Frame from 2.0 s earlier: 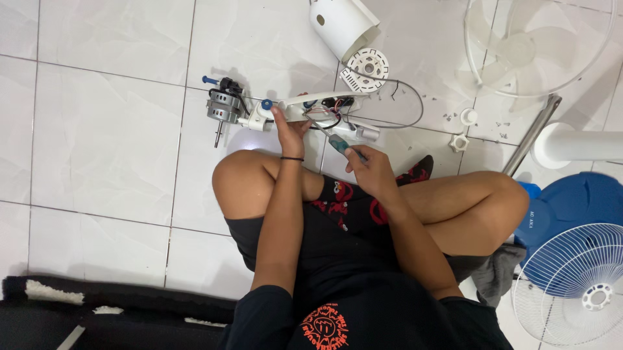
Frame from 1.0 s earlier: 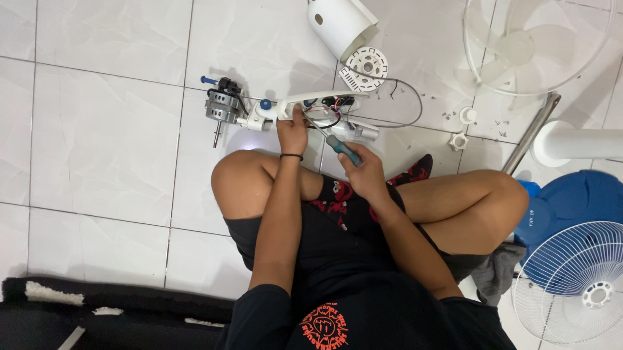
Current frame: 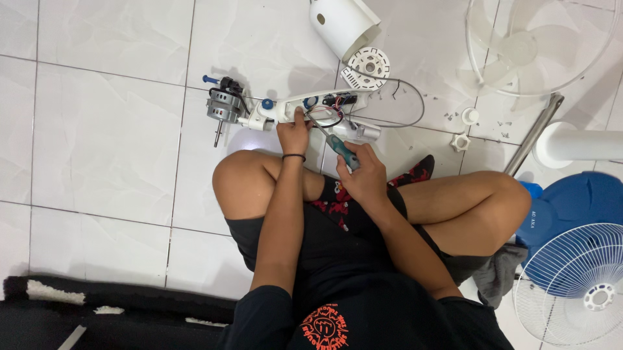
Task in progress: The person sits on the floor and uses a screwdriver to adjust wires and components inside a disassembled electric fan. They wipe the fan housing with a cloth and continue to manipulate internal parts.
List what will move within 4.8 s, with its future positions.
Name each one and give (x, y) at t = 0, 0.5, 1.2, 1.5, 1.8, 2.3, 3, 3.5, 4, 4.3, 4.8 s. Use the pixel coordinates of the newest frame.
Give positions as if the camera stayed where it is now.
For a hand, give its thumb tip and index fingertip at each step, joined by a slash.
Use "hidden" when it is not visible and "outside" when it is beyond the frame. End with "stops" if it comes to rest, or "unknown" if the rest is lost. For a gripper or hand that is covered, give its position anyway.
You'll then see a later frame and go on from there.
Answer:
green-handled screwdriver: (333, 142) (332, 142) (331, 143) (331, 142) (330, 141) (330, 142) (330, 140) (332, 139) (354, 138) stops
left hand: (300, 107)/(307, 112) (300, 107)/(306, 112) (301, 106)/(307, 113) (301, 107)/(307, 114) (300, 107)/(307, 113) (299, 107)/(307, 117) (297, 108)/(303, 111) (297, 108)/(298, 107) (299, 101)/(300, 108) (300, 100)/(289, 105) (314, 117)/(315, 113)
right hand: (339, 157)/(346, 144) (339, 158)/(346, 144) (337, 159)/(343, 144) (339, 161)/(337, 143) (344, 155)/(347, 145) (342, 167)/(340, 149) (333, 161)/(352, 142) (348, 160)/(346, 151) (366, 157)/(376, 148) (373, 150)/(384, 142) (370, 150)/(380, 141)

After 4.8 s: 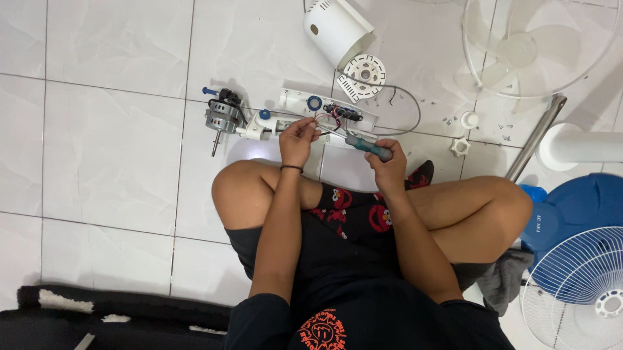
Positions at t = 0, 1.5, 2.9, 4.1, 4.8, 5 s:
green-handled screwdriver: (354, 141) (442, 136) (317, 109) (319, 139) (332, 119) (332, 128)
left hand: (312, 124)/(313, 120) (307, 118)/(303, 115) (306, 101)/(308, 107) (311, 139)/(314, 141) (315, 117)/(317, 118) (316, 128)/(317, 130)
right hand: (367, 154)/(377, 145) (453, 153)/(467, 146) (307, 112)/(315, 100) (313, 150)/(318, 146) (324, 129)/(332, 125) (321, 139)/(323, 134)

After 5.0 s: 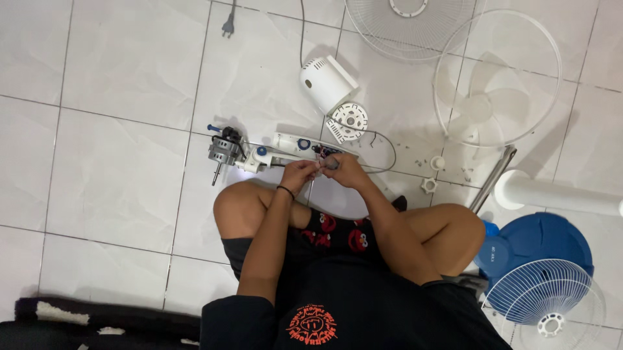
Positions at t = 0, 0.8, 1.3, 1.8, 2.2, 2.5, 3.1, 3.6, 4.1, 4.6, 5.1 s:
green-handled screwdriver: (331, 162) (371, 160) (383, 162) (413, 167) (382, 165) (378, 177) (350, 181) stops
white fan switch panel cover with blue dial: (313, 147) (313, 147) (313, 147) (331, 162) (332, 162) (332, 156) (329, 158) stops
left hand: (316, 164)/(317, 166) (318, 166)/(319, 163) (315, 164)/(313, 159) (319, 158)/(319, 145) (319, 159)/(321, 156) (316, 154)/(317, 151) (311, 161)/(308, 156) (310, 162)/(307, 158) (310, 165)/(310, 160) stops
right hand: (321, 170)/(323, 167) (362, 163)/(368, 159) (378, 164)/(383, 164) (431, 159)/(422, 165) (389, 178)/(394, 169) (386, 190)/(390, 180) (360, 194)/(361, 183) (358, 193)/(359, 184) (364, 184)/(359, 181) (357, 187)/(354, 182) (354, 197)/(353, 181)

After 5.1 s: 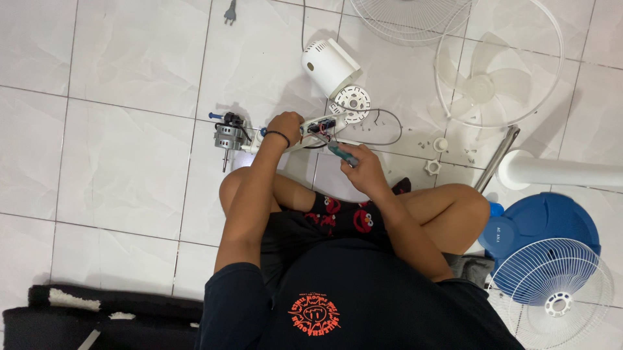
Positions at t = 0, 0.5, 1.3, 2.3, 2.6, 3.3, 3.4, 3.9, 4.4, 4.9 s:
green-handled screwdriver: (335, 148) (335, 147) (337, 146) (337, 142) (338, 142) (338, 142) (339, 140) (338, 141) (356, 142) (382, 146)
left hand: (298, 136)/(301, 129) (299, 138)/(300, 131) (299, 137)/(301, 130) (299, 137)/(303, 131) (298, 135)/(303, 131) (299, 136)/(304, 131) (299, 134)/(304, 130) (298, 135)/(303, 129) (295, 133)/(302, 125) (295, 124)/(300, 118)
right hand: (342, 162)/(341, 145) (347, 151)/(344, 156) (349, 153)/(347, 153) (346, 149)/(356, 138) (344, 150)/(357, 136) (346, 151)/(354, 134) (342, 147)/(360, 130) (344, 147)/(351, 139) (369, 145)/(375, 142) (401, 149)/(405, 149)

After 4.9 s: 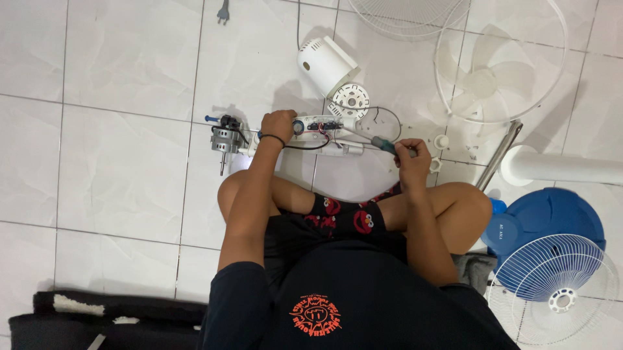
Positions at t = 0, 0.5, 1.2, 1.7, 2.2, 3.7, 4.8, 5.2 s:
green-handled screwdriver: (379, 142) (380, 148) (373, 153) (403, 154) (396, 154) (386, 158) (397, 158) (385, 160)
white fan switch panel cover with blue dial: (311, 125) (314, 123) (318, 124) (318, 124) (318, 124) (314, 134) (315, 146) (317, 149)
left hand: (291, 122)/(296, 116) (291, 120)/(296, 109) (333, 144)/(335, 137) (308, 115)/(310, 113) (301, 107)/(303, 108) (333, 145)/(330, 131) (328, 165)/(336, 141) (337, 167)/(340, 144)
right hand: (398, 144)/(402, 144) (399, 149)/(403, 150) (392, 152)/(395, 152) (424, 156)/(428, 156) (415, 156)/(418, 157) (391, 171)/(402, 163) (422, 166)/(413, 167) (392, 175)/(387, 166)

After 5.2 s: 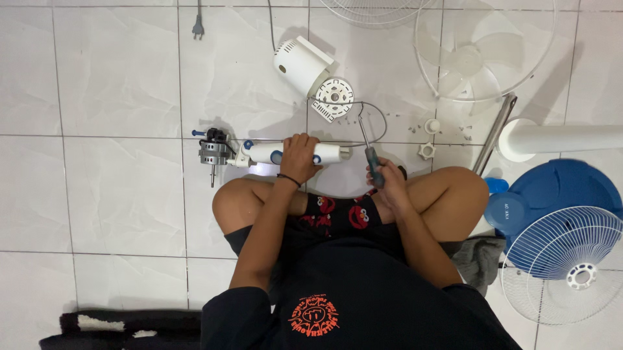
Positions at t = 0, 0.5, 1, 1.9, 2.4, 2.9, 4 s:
green-handled screwdriver: (370, 154) (343, 135) (348, 127) (346, 115) (349, 123) (359, 156) (347, 172)
white fan switch panel cover with blue dial: (294, 154) (302, 170) (305, 169) (299, 164) stops
left hand: (321, 167)/(319, 144) (319, 179)/(322, 170) (317, 164)/(302, 172) (306, 161)/(302, 159) (307, 157)/(303, 153) (310, 160)/(302, 155) (313, 162)/(304, 155)
right hand: (379, 168)/(374, 159) (337, 152)/(346, 147) (340, 146)/(349, 141) (333, 131)/(342, 131) (339, 136)/(350, 137) (364, 168)/(364, 153) (355, 181)/(352, 166)

